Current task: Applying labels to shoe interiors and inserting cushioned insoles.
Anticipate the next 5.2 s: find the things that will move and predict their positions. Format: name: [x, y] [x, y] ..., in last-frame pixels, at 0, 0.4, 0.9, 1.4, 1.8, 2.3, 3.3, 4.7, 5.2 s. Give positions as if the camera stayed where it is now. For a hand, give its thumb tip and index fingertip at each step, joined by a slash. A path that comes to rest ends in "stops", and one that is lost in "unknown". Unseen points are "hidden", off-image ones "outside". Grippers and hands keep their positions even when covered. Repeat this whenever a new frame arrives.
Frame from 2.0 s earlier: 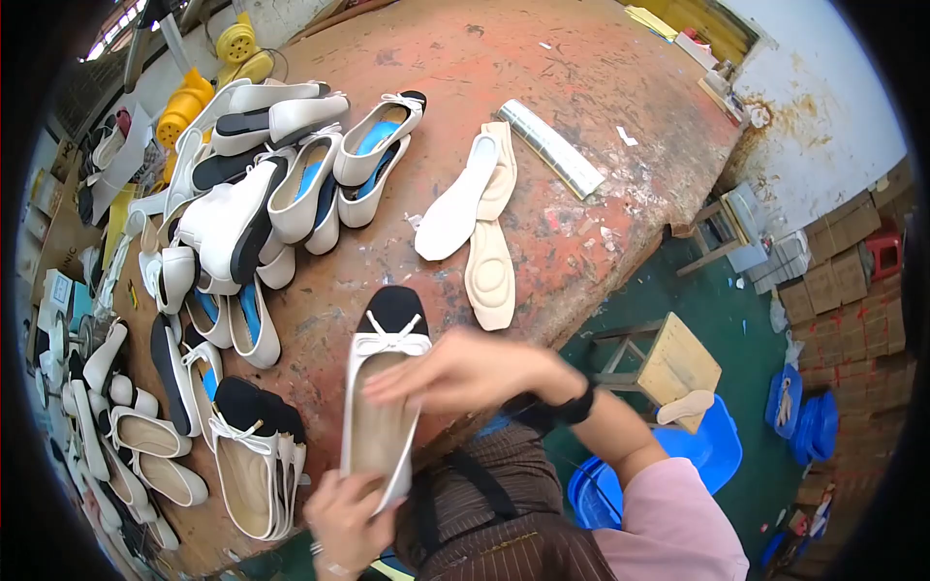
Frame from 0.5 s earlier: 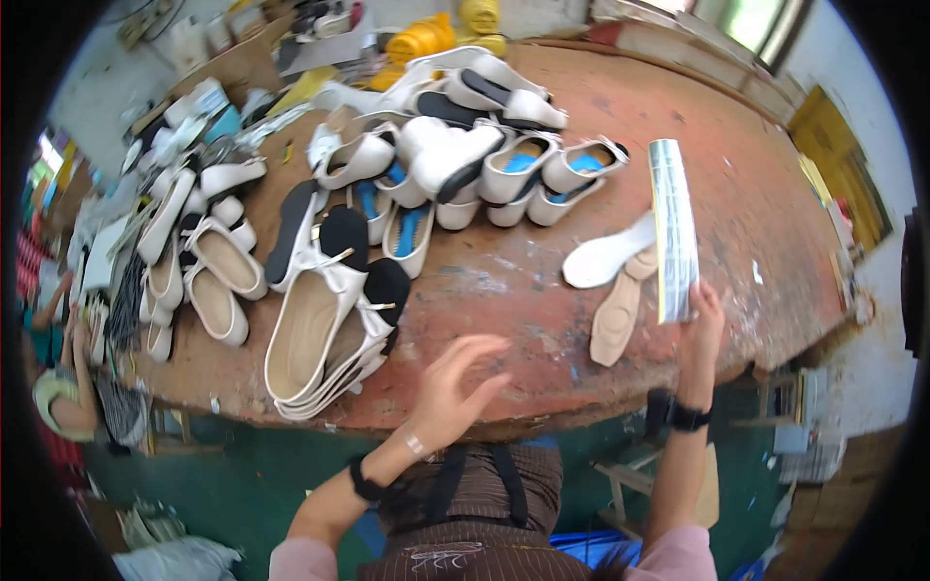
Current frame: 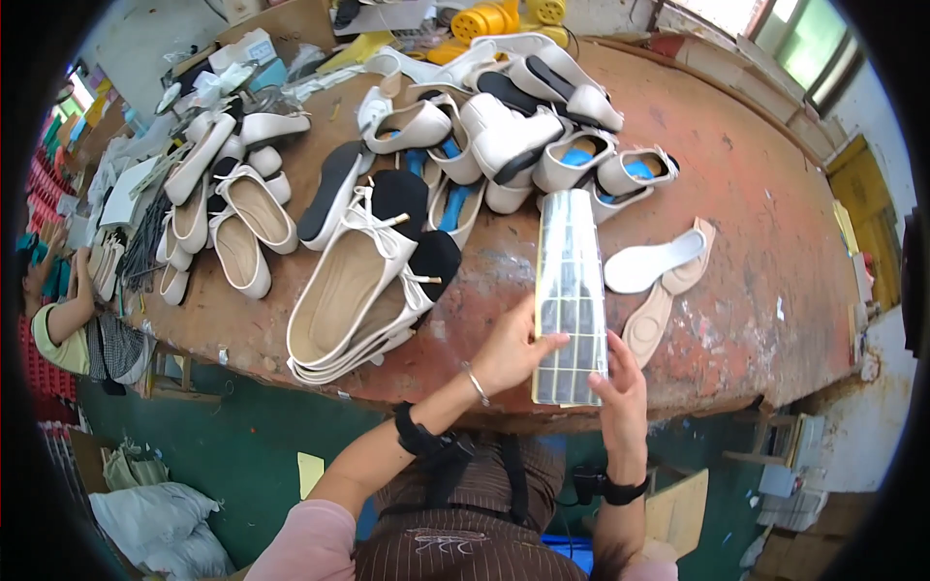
silver label sheet with yellow backing: [570, 298] [574, 315] [547, 298] [562, 321] [571, 320] [560, 342] [485, 342] [499, 443] [473, 446]
curled stack of silver label sheets: [570, 298] [571, 316] [541, 299] [551, 325] [556, 322] [549, 352] [708, 272] [696, 274] [696, 274]
left hand: [566, 336]/[565, 308] [548, 355]/[546, 345] [509, 325]/[507, 307] [502, 339]/[510, 332] [493, 340]/[500, 343] [485, 347]/[496, 353] [437, 382]/[450, 346] [507, 419]/[519, 398] [511, 411]/[509, 412]
right hand: [598, 364]/[608, 335] [584, 377]/[565, 344] [629, 339]/[618, 330] [611, 343]/[598, 332] [616, 353]/[618, 357] [612, 350]/[615, 339] [740, 268]/[756, 252] [566, 406]/[565, 392] [559, 420]/[551, 393]

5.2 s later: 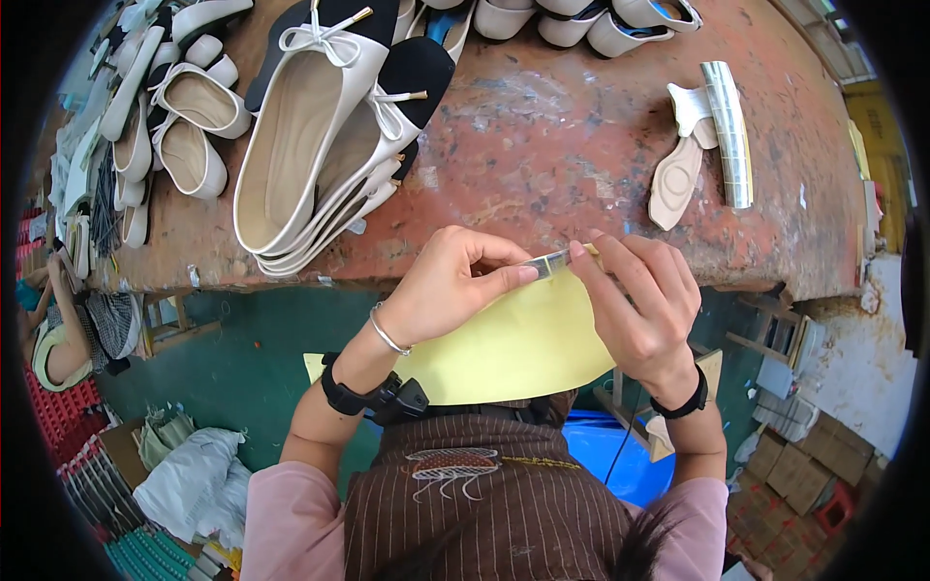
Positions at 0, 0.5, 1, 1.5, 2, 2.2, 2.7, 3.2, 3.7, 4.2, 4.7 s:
cream flat shoe with black toe and bow: [302, 123] [302, 123] [302, 123] [302, 123] [302, 123] [302, 123] [302, 123] [302, 123] [302, 123] [222, 90] [320, 196]
silver label sheet with yellow backing: [501, 334] [496, 319] [495, 311] [549, 253] [539, 257] [542, 256] [553, 267] [549, 242] [540, 155] [484, 124] [484, 124]
left hand: [533, 274]/[529, 275] [540, 263]/[534, 258] [528, 278]/[547, 251] [567, 216]/[557, 202] [543, 230]/[537, 215] [539, 231]/[532, 216] [544, 216]/[535, 216] [553, 202]/[544, 202] [536, 166]/[526, 104] [244, 141]/[240, 78] [263, 241]/[350, 174]
right hand: [598, 284]/[587, 248] [569, 265]/[541, 202] [568, 262]/[547, 214] [590, 212]/[617, 143] [574, 224]/[603, 160] [587, 217]/[628, 151] [579, 220]/[585, 184] [587, 209]/[587, 166] [671, 184]/[742, 148] [532, 159]/outside [334, 222]/[190, 5]

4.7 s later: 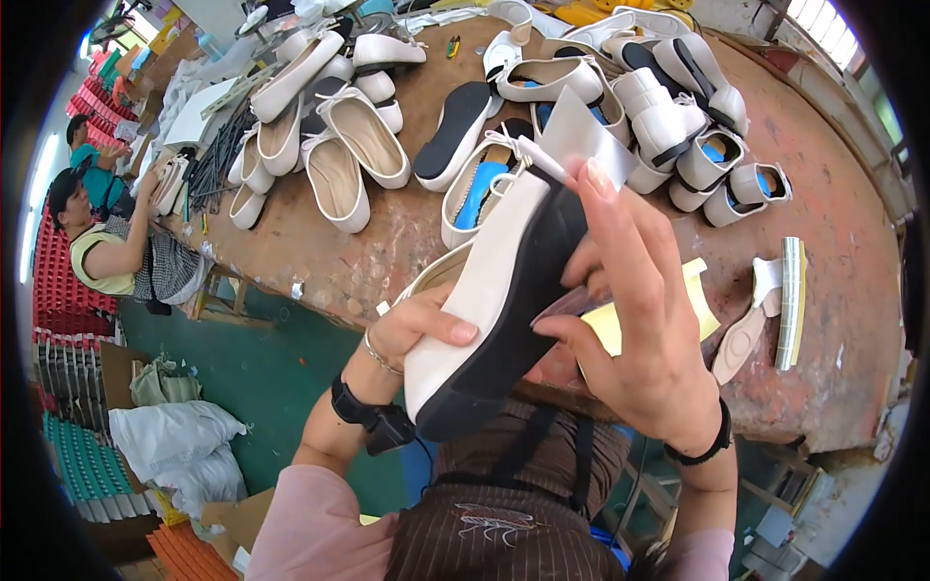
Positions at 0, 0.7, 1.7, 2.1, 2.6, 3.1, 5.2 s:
cream flat shoe with black toe and bow: [494, 298] [310, 76] [310, 76] [310, 76] [310, 76] hidden hidden
cream flat shoe with black toe and bow: [433, 283] [433, 283] [316, 116] [295, 75] [295, 75] hidden hidden
cream flat shoe with black toe and bow: hidden hidden [498, 258] [498, 258] [471, 259] [297, 118] [321, 134]
silver label sheet with yellow backing: [661, 308] [661, 308] [661, 308] [661, 308] [661, 308] [637, 322] [636, 418]
left hand: [455, 325]/[522, 289] [461, 283]/[454, 247] [286, 158]/[289, 135] [478, 301]/[471, 275] [405, 292]/[449, 243] [273, 169]/[272, 137] [577, 352]/[584, 353]
right hand: [542, 344]/[572, 168] [663, 317]/[731, 254] [665, 247]/[712, 205] [631, 328]/[638, 322] [534, 321]/[551, 301] [660, 298]/[670, 280] [641, 394]/[654, 366]

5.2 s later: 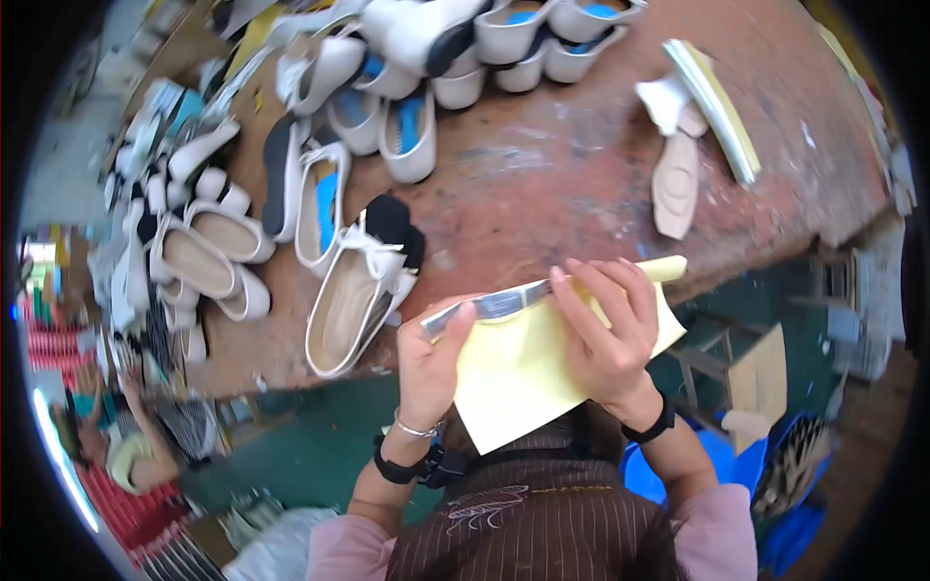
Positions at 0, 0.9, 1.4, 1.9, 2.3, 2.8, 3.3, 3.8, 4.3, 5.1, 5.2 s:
cream flat shoe with black toe and bow: [356, 288] [356, 288] [356, 288] [356, 288] [356, 288] [356, 288] [356, 288] [356, 288] [356, 288] [386, 260] [391, 256]
cream flat shoe with black toe and bow: [395, 290] [395, 290] [395, 290] [395, 290] [395, 290] [395, 290] [395, 290] [395, 290] [395, 290] [381, 207] [385, 200]
silver label sheet with yellow backing: [549, 353] [510, 350] [502, 324] [506, 313] [523, 316] [523, 294] [526, 272] [538, 256] [561, 222] stops
left hand: [465, 309]/[482, 303] [475, 323]/[484, 296] [475, 271]/[477, 253] [481, 260]/[495, 264] [488, 276]/[502, 278] [480, 251]/[492, 234] [481, 251]/[502, 244] [471, 256]/[439, 235] [400, 285]/[357, 226] [515, 298]/[494, 223] [508, 295]/[487, 223]
right hand: [566, 311]/[555, 277] [515, 297]/[501, 264] [501, 301]/[515, 249] [506, 281]/[529, 212] [497, 286]/[510, 219] [463, 299]/[465, 242] [474, 305]/[464, 255] [567, 259]/[622, 179] [519, 210]/[515, 156] [524, 251]/[665, 139] [526, 283]/[672, 143]

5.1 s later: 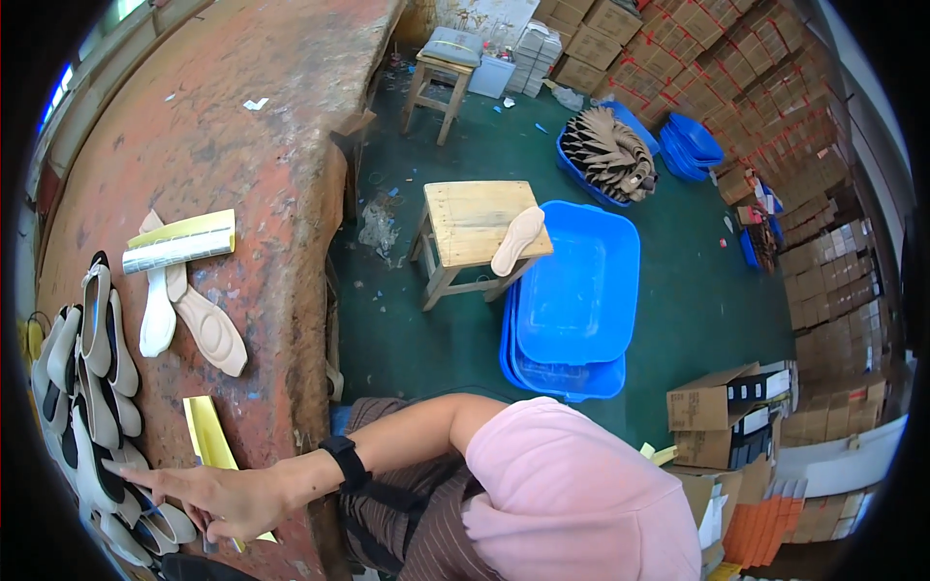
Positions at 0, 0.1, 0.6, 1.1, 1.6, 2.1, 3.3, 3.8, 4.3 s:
cream flat shoe with black toe and bow: [243, 575] [240, 572] [220, 557] [265, 560] [244, 577] outside hidden hidden hidden
cream flat shoe with black toe and bow: [203, 569] [200, 565] [287, 551] [319, 545] hidden outside stops
cream flat shoe with black toe and blue shank: outside outside outside outside outside outside outside outside [282, 569]
left hand: [274, 514]/[225, 497] [269, 520]/[225, 502] outside/[277, 560] outside/[302, 555] unknown
right hand: [214, 527]/[127, 450] [227, 542]/[124, 461] [268, 564]/[142, 528] [274, 565]/[161, 537] [226, 471]/[163, 421] outside/[154, 572] [223, 456]/[171, 433] outside [259, 518]/[238, 487]

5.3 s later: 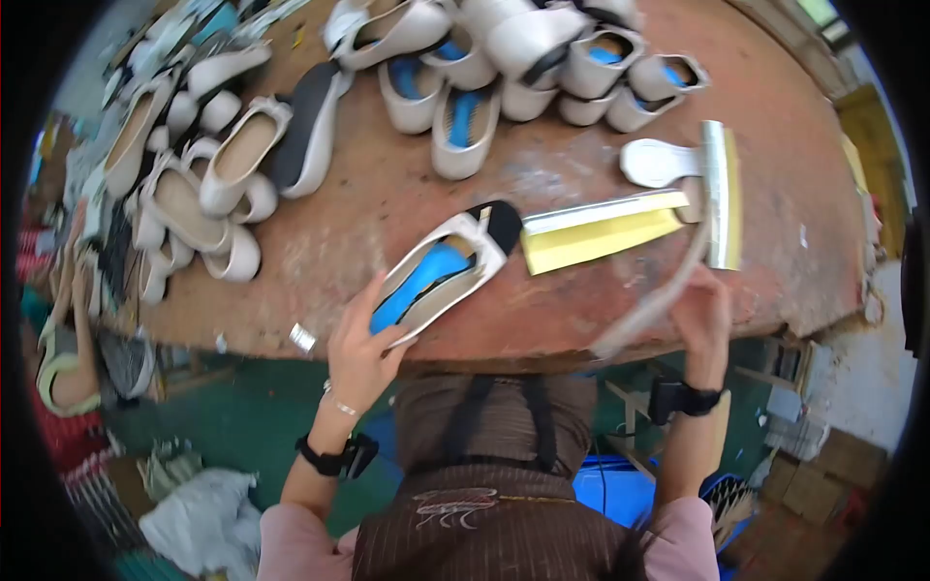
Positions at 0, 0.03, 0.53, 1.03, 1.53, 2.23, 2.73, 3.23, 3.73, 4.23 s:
cream flat shoe with black toe and blue shank: [440, 273] [441, 274] [420, 294] [405, 296] [405, 293] [414, 293] [474, 272] [480, 268] [476, 270] [417, 282]
beige cushioned insole: [661, 298] [670, 323] [570, 248] [441, 290] [426, 298] [423, 297] [452, 310] [458, 264] [432, 272] [405, 280]
left hand: [408, 342]/[403, 329] [408, 344]/[404, 331] [395, 345]/[334, 290] [400, 350]/[305, 306] [407, 360]/[306, 308] [353, 321]/[346, 312] [475, 375]/[472, 338] [474, 384]/[467, 346] [477, 385]/[467, 358] [410, 404]/[406, 374]
right hand: [692, 274]/[678, 244] [701, 280]/[685, 247] [598, 243]/[591, 180] [401, 342]/[386, 310] [393, 336]/[380, 316] [409, 333]/[389, 321] [475, 329]/[472, 304] [459, 303]/[446, 256] [456, 292]/[462, 258] [554, 262]/[538, 256]

